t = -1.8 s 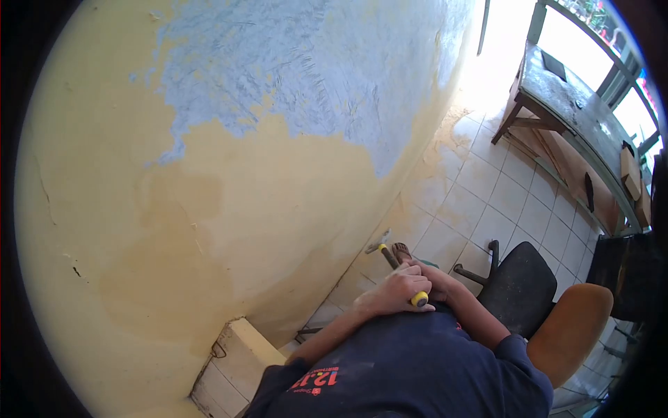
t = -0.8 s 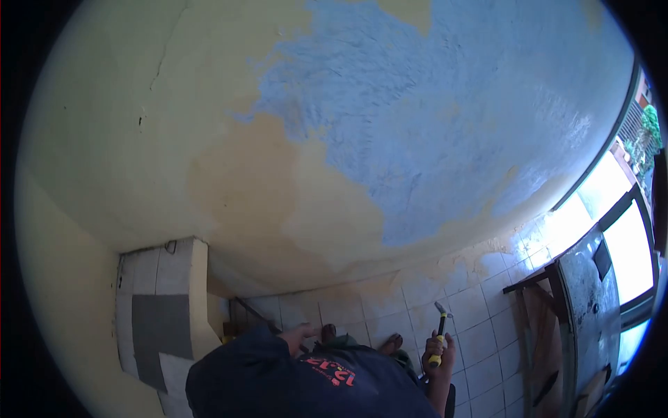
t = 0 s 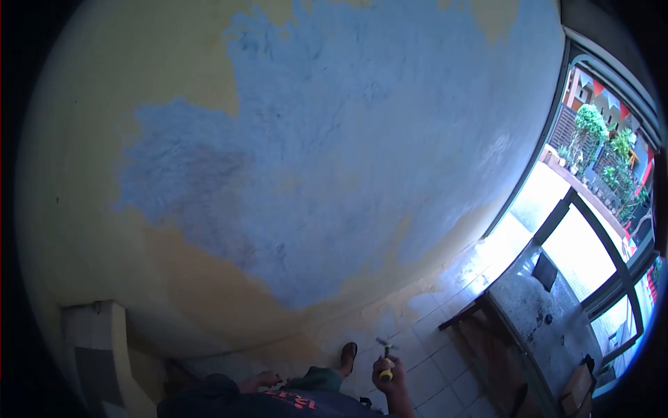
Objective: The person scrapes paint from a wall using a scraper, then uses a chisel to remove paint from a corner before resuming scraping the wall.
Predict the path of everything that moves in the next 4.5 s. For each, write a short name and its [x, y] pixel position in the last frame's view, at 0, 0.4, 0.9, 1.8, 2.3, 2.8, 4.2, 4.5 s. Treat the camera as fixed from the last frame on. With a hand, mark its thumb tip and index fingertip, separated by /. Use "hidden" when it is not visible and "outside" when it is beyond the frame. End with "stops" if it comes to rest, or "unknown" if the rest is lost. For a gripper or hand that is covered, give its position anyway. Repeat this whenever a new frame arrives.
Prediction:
paint scraper with yellow and black handle: [386, 359] [423, 300] [462, 231] [461, 257] [476, 350] [474, 353] [487, 344] [469, 340]
left hand: [283, 380]/[278, 381] [330, 329]/[326, 329] [342, 309]/[337, 311] [423, 396]/[419, 398] outside outside [450, 410]/[444, 413] [421, 414]/[414, 415]
right hand: [392, 355]/[386, 358] [421, 297]/[420, 300] [450, 240]/[454, 238] [456, 259]/[458, 263] [471, 348]/[476, 350] [471, 357]/[475, 358] [489, 350]/[492, 347] [472, 345]/[474, 340]

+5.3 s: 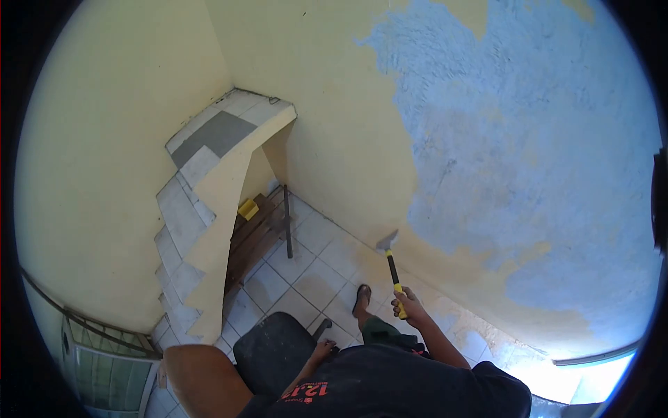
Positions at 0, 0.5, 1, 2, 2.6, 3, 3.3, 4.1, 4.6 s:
paint scraper with yellow and black handle: [394, 273] [369, 173] [366, 147] [358, 147] [359, 140] [359, 131] [358, 141] stops
left hand: [335, 341]/[335, 342] [338, 180]/[338, 170] [367, 146]/[369, 143] [364, 145]/[356, 142] [365, 138]/[357, 136] [364, 128]/[356, 127] [365, 140]/[356, 138] stops
right hand: [395, 292]/[394, 292] [373, 198]/[370, 198] [359, 178]/[360, 181] [345, 169]/[347, 178] [346, 163]/[348, 172] [347, 156]/[350, 165] [344, 164]/[346, 174] [345, 160]/[349, 170] [341, 158]/[343, 167]

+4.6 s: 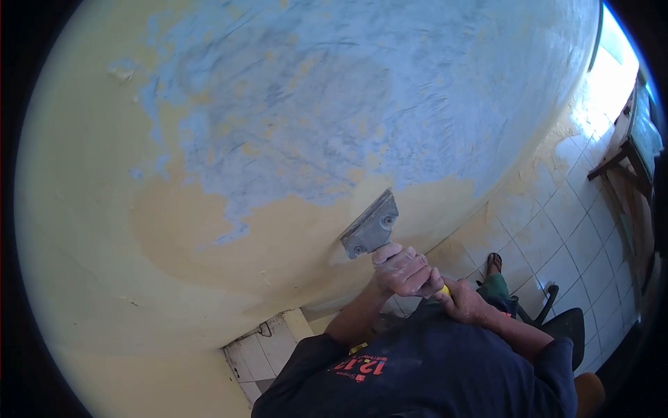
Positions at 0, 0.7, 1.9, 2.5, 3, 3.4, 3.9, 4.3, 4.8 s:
paint scraper with yellow and black handle: [409, 269] [404, 274] [405, 272] [383, 273] [397, 269] [363, 262] [377, 278] [348, 287] [380, 297]
left hand: [433, 265]/[418, 275] [434, 279]/[417, 291] [433, 275]/[417, 288] [420, 281]/[400, 293] [429, 269]/[409, 282] [408, 268]/[388, 279] [403, 282]/[387, 294] [378, 300]/[361, 308] [405, 307]/[390, 312]
right hand: [432, 297]/[437, 291] [440, 305]/[446, 300] [433, 307]/[442, 306] [425, 302]/[433, 295] [429, 301]/[435, 298] [417, 298]/[423, 290] [414, 309]/[422, 298] [394, 321]/[407, 312] [426, 332]/[418, 332]

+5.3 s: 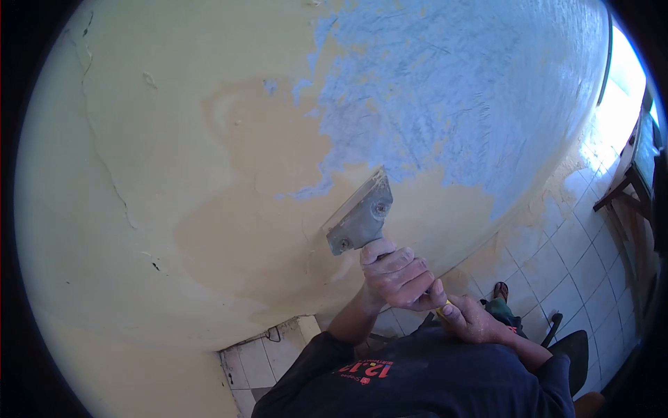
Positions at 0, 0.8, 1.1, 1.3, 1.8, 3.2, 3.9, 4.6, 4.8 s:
paint scraper with yellow and black handle: [402, 273] [409, 278] [404, 277] [395, 272] [416, 293] [406, 283] [369, 275] [398, 280] [390, 278]
left hand: [434, 273]/[416, 284] [440, 279]/[422, 285] [434, 278]/[414, 286] [425, 277]/[410, 284] [446, 300]/[430, 305] [437, 285]/[422, 295] [402, 281]/[391, 286] [424, 281]/[410, 292] [413, 281]/[402, 288]
right hand: [441, 306]/[442, 316] [445, 309]/[446, 316] [435, 307]/[438, 318] [434, 307]/[437, 319] [449, 326]/[450, 333] [442, 316]/[445, 324] [427, 303]/[435, 316] [431, 311]/[439, 322] [426, 311]/[433, 320]

